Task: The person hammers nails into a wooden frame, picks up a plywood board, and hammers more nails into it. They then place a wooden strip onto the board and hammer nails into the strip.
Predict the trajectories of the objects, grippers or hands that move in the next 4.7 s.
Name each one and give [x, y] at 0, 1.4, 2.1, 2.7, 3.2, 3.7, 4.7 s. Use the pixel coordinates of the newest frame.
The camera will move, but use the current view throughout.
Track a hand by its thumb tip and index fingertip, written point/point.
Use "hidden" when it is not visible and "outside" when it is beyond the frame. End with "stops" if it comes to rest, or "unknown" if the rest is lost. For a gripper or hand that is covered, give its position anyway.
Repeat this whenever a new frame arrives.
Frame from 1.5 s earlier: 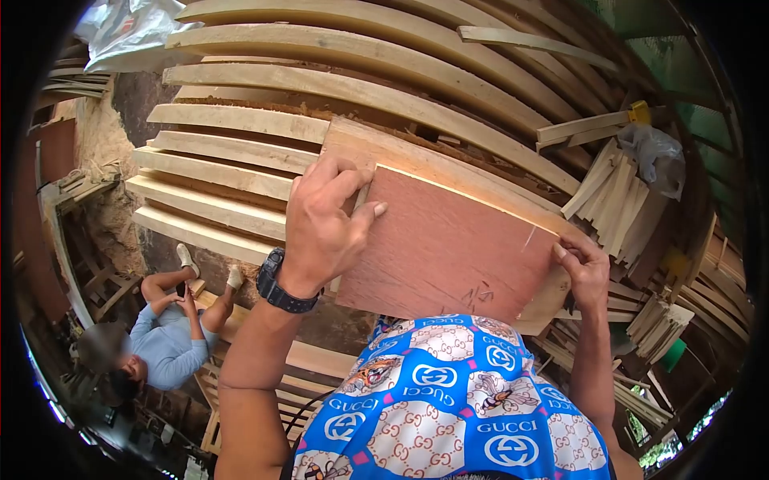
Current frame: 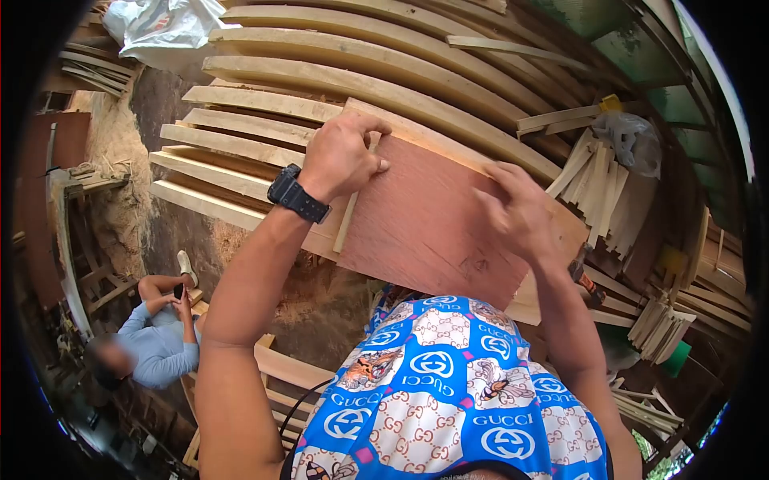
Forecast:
claw hammer with orange and black handle: [583, 276] [583, 276] [546, 250] [547, 245] [565, 249] [583, 243] [389, 170]
reddish-brown plywood board: [433, 222] [403, 208] stops
small metal nail: hidden hidden hidden [279, 120] [312, 105] stops
left hand: [383, 164]/[383, 131] [333, 113]/[325, 87] [377, 187]/[377, 181] [291, 120]/[292, 118] [320, 95]/[319, 97] [324, 97]/[321, 100] [330, 104]/[329, 102]
right hand: [486, 194]/[491, 169] [515, 237]/[516, 229] [554, 256]/[556, 246] [560, 256]/[562, 243] [579, 265]/[583, 257] [544, 279]/[541, 243] [414, 188]/[409, 128]

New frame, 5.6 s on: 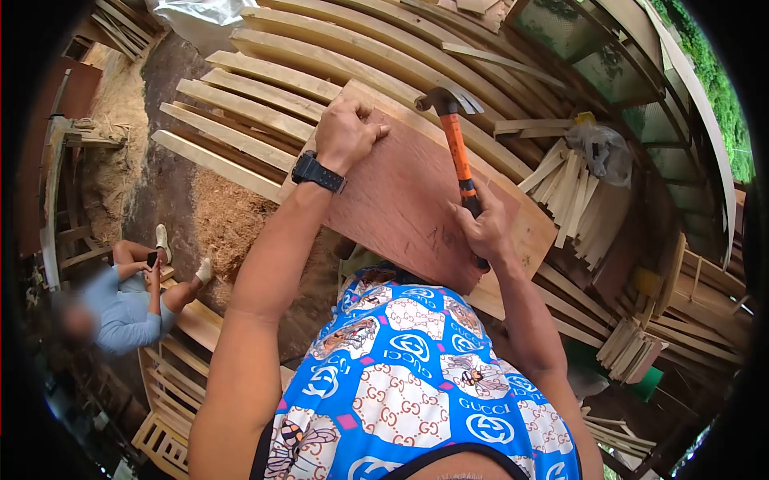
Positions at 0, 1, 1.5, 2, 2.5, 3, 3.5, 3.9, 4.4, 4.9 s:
claw hammer with orange and black handle: [459, 156] [483, 169] [477, 171] [460, 157] [463, 170] [438, 163] [516, 208] [545, 281] [534, 297] [489, 261]
left hand: [383, 127]/[365, 116] [396, 139]/[382, 122] [388, 147]/[390, 122] [386, 149]/[389, 122] [387, 153]/[388, 122] [385, 144]/[388, 116] [380, 132]/[386, 107] [410, 184]/[412, 167] [394, 251]/[386, 244] [310, 200]/[301, 200]
right hand: [452, 206]/[462, 179] [467, 222]/[476, 196] [467, 224]/[475, 195] [456, 217]/[471, 157] [447, 221]/[460, 167] [441, 213]/[448, 164] [501, 243]/[528, 208] [527, 305]/[552, 284] [524, 323]/[542, 299] [485, 300]/[500, 268]

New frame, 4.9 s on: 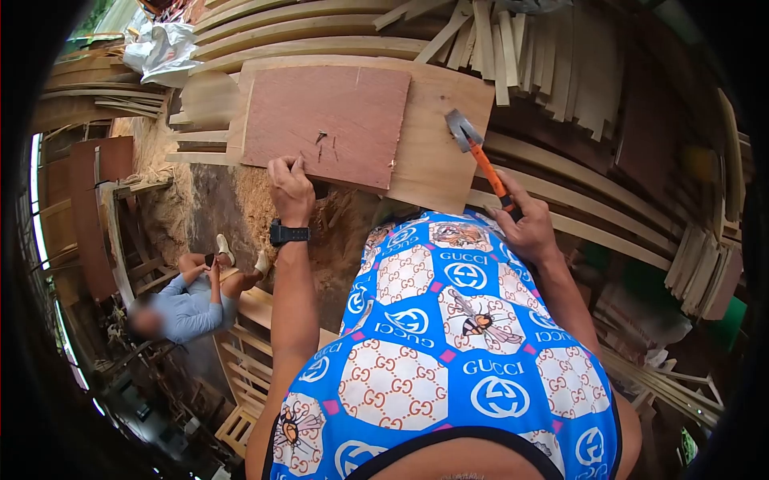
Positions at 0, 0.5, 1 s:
claw hammer with orange and black handle: [485, 166] [472, 160] [464, 152]
left hand: [299, 158]/[292, 160] [307, 144]/[307, 139] [326, 184]/[329, 180]
right hand: [496, 212]/[500, 170] [499, 197]/[482, 163] [490, 165]/[486, 142]

